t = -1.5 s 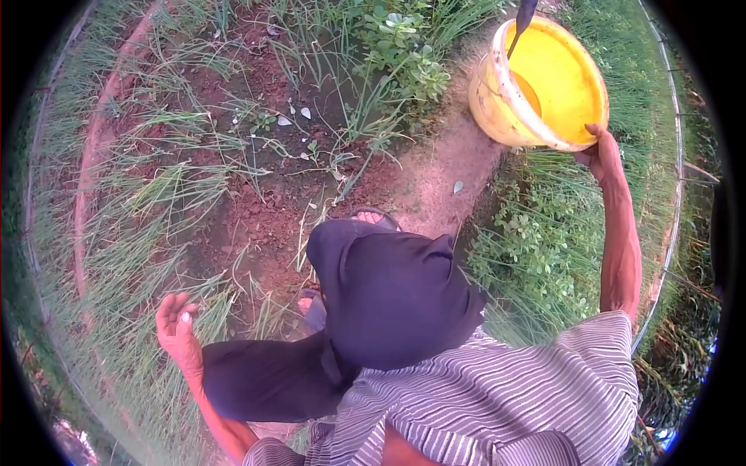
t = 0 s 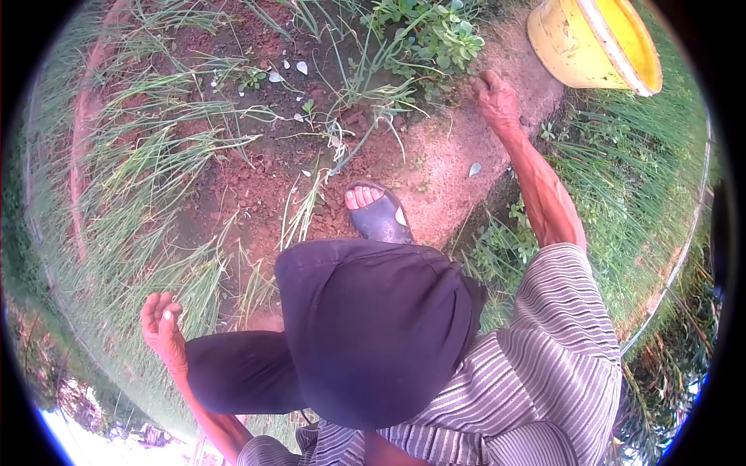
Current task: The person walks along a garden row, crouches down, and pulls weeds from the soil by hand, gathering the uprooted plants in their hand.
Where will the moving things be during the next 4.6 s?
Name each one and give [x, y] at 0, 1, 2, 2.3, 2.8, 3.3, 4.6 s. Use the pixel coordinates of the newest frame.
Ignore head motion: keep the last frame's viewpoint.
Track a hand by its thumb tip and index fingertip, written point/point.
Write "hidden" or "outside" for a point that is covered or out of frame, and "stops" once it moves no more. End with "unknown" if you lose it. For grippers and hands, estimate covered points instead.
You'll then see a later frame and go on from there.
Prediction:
bunch of small leafy weeds: hidden hidden [454, 115] [473, 107] [403, 89] [413, 94] [372, 78]
left hand: [167, 315]/[154, 294] [169, 322]/[157, 302] [177, 335]/[165, 315] [179, 328]/[169, 307] [178, 324]/[168, 304] [178, 323]/[168, 302] [182, 331]/[172, 309]
right hand: [470, 83]/[473, 80] [399, 72]/[398, 68] [452, 115]/[447, 116] [465, 120]/[463, 113] [404, 101]/[395, 92] [401, 99]/[406, 87] [369, 82]/[370, 70]

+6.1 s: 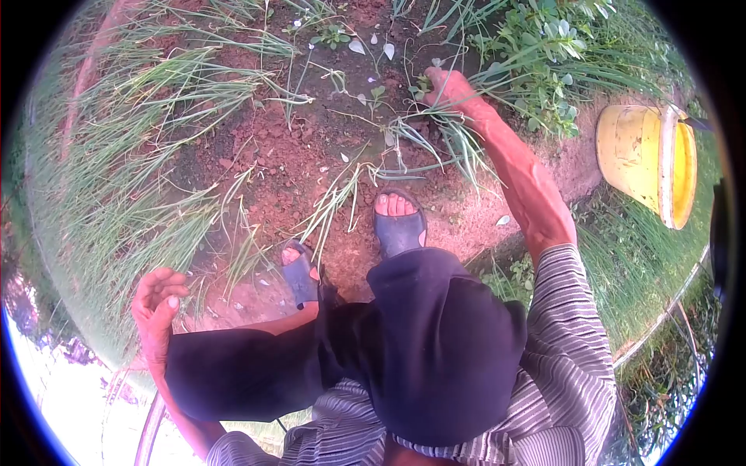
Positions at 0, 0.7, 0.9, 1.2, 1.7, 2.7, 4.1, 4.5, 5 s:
bunch of small leafy weeds: [424, 86] [370, 124] [366, 112] [381, 94] [337, 37] [356, 21] [295, 44] [303, 12] [256, 44]
left hand: [175, 300]/[167, 269] [175, 317]/[168, 285] [177, 319]/[169, 288] [180, 319]/[173, 289] [175, 323]/[170, 297] [184, 343]/[181, 321] [182, 338]/[189, 321] stops
right hand: [426, 93]/[433, 83] [377, 126]/[376, 108] [379, 122]/[379, 115] [394, 91]/[395, 88] [336, 48]/[352, 33] [347, 23]/[351, 17] [296, 39]/[294, 35] [302, 12]/[305, 9] [263, 43]/[259, 41]

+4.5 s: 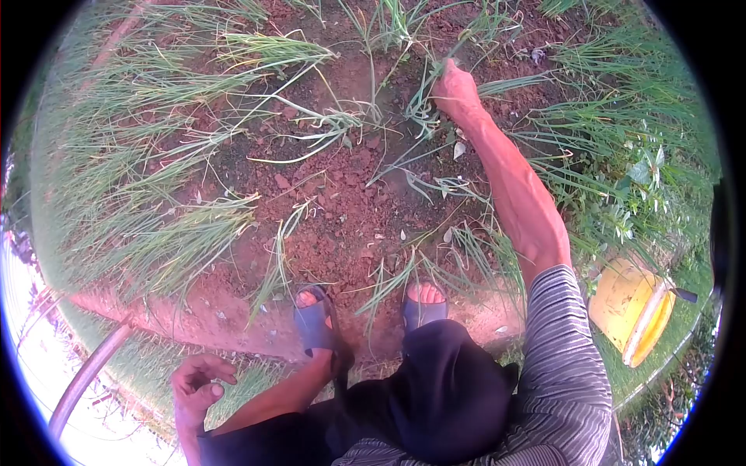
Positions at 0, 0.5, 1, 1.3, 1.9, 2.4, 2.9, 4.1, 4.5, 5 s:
bunch of small leafy weeds: [439, 79] [382, 82] [401, 61] [506, 66] [490, 43] [497, 67] [490, 282] [317, 274] [335, 260] [346, 322]
left hand: [222, 391]/[218, 362] [223, 390]/[219, 361] [223, 385]/[219, 356] [228, 381]/[225, 351] [226, 393]/[219, 362] [241, 415]/[240, 376] [319, 448]/[336, 323] [326, 224]/[325, 271] [330, 209]/[337, 243] [323, 279]/[342, 310]
right hand: [440, 79]/[441, 76] [390, 86]/[386, 80] [404, 64]/[408, 60] [492, 44]/[478, 49] [483, 57]/[486, 56] [486, 37]/[476, 39] [487, 222]/[472, 234] [560, 324]/[564, 316] [582, 236]/[583, 236] [550, 193]/[553, 178]

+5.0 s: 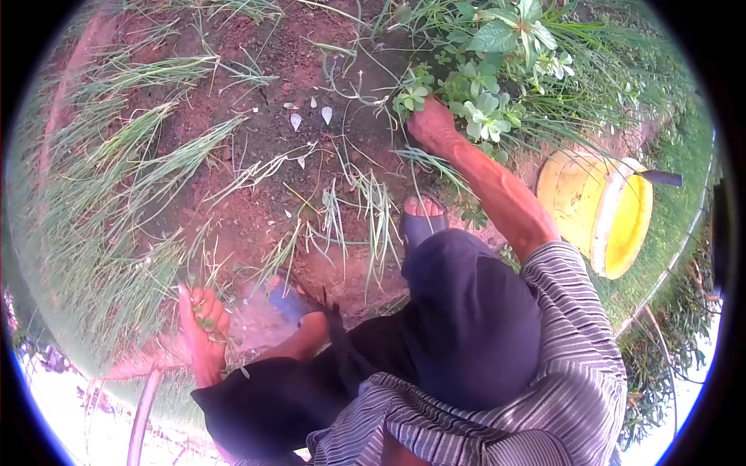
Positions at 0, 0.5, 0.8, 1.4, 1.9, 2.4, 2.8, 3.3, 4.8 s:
bunch of small leafy weeds: [205, 310] [225, 338] [232, 342] [249, 365] [259, 345] [275, 289] [293, 261] [212, 270] [233, 287]
branching weed with pale oval leaves: [472, 103] [491, 93] [492, 94] [484, 86] [472, 63] [474, 81] [495, 104] [295, 194] [294, 226]
broad-leaved weed clump: [513, 35] [513, 35] [513, 35] [513, 35] [513, 35] [513, 35] [513, 35] [513, 35] [496, 22]
left hand: [181, 287]/[196, 303] [197, 322]/[216, 334] [201, 327]/[223, 339] [215, 352]/[238, 364] [252, 333]/[275, 346] [248, 267]/[271, 289] [266, 233]/[288, 255] [198, 292]/[236, 190] [185, 278]/[207, 286]
right hand: [413, 112]/[412, 96] [440, 79]/[450, 71] [471, 97]/[470, 89] [455, 98]/[461, 93] [454, 84]/[457, 80] [459, 93]/[461, 89] [484, 104]/[487, 100] [261, 274]/[268, 245] [478, 59]/[479, 59]

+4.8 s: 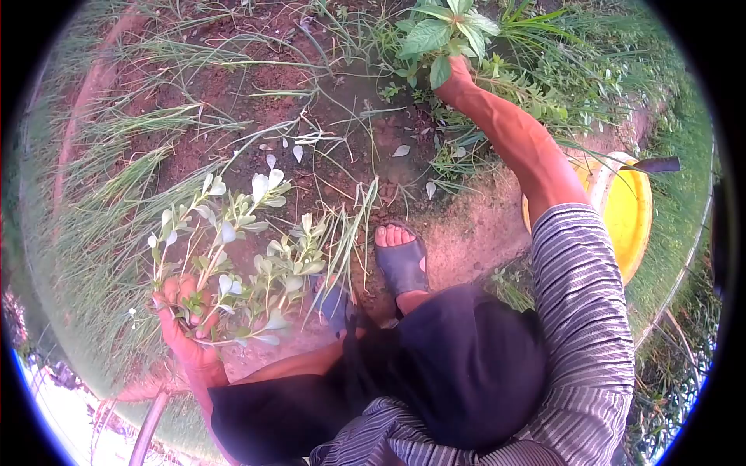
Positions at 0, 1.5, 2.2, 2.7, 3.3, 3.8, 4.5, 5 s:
bunch of small leafy weeds: [192, 305] [203, 283] [204, 287] [203, 279] [199, 294] [199, 280] [202, 297] [197, 302]
branching weed with pale oval leaves: [239, 256] [251, 245] [247, 243] [246, 238] [239, 250] [250, 239] [246, 254] [242, 253]
broad-leaved weed clump: [448, 35] [526, 83] [512, 79] [529, 89] [508, 91] [525, 62] [549, 53] [542, 60]
left hand: [154, 294]/[172, 302] [168, 271]/[185, 283] [167, 276]/[182, 284] [168, 267]/[184, 277] [162, 285]/[176, 297] [169, 255]/[182, 270] [172, 278]/[183, 290] [165, 280]/[179, 292]
right hand: [439, 77]/[441, 77] [451, 80]/[452, 79] [475, 47]/[478, 48] [470, 70]/[471, 70] [474, 67]/[476, 67] [454, 41]/[450, 36] [487, 13]/[489, 11] [484, 32]/[486, 35]

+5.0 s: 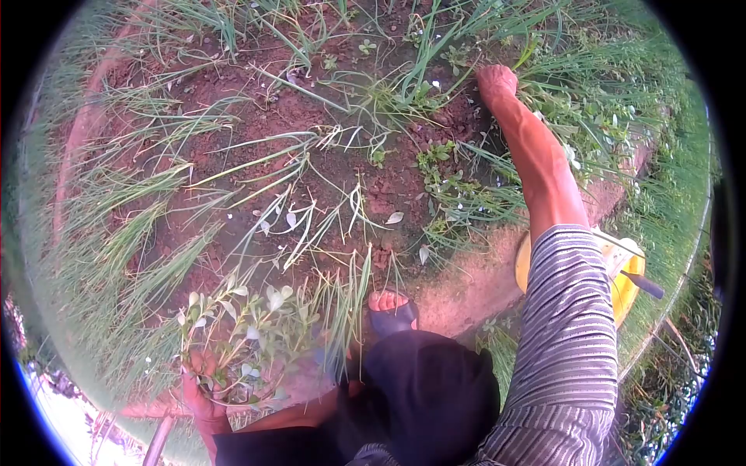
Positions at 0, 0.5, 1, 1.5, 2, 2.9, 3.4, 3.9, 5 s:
bunch of small leafy weeds: [212, 380] [218, 363] [222, 359] [216, 362] [149, 399] [137, 395] [146, 409] stops
branching weed with pale oval leaves: [247, 336] [256, 322] [262, 322] [263, 331] [243, 397] [146, 335] [164, 342] [172, 344] [177, 345]
broad-leaved weed clump: [545, 116] [545, 124] [551, 123] [548, 102] [257, 402] [213, 357] [232, 375] [234, 374] [243, 384]
thin grassy weed tuft: [388, 100] [388, 100] [388, 100] [388, 100] [388, 100] [388, 100] [388, 100] [375, 91] [416, 142]
left hand: [182, 364]/[195, 371] [183, 346]/[198, 354] [190, 342]/[203, 350] [184, 347]/[206, 352] [161, 411]/[149, 354] [109, 424]/[94, 397] [131, 439]/[107, 404] [128, 430]/[115, 399] [141, 437]/[127, 404]
right hand: [485, 79]/[486, 81] [481, 96]/[481, 96] [483, 100]/[483, 101] [513, 47]/[519, 42] [138, 416]/[128, 354] [417, 113]/[420, 103] [414, 124]/[411, 119] [375, 102]/[386, 92] [422, 149]/[429, 137]

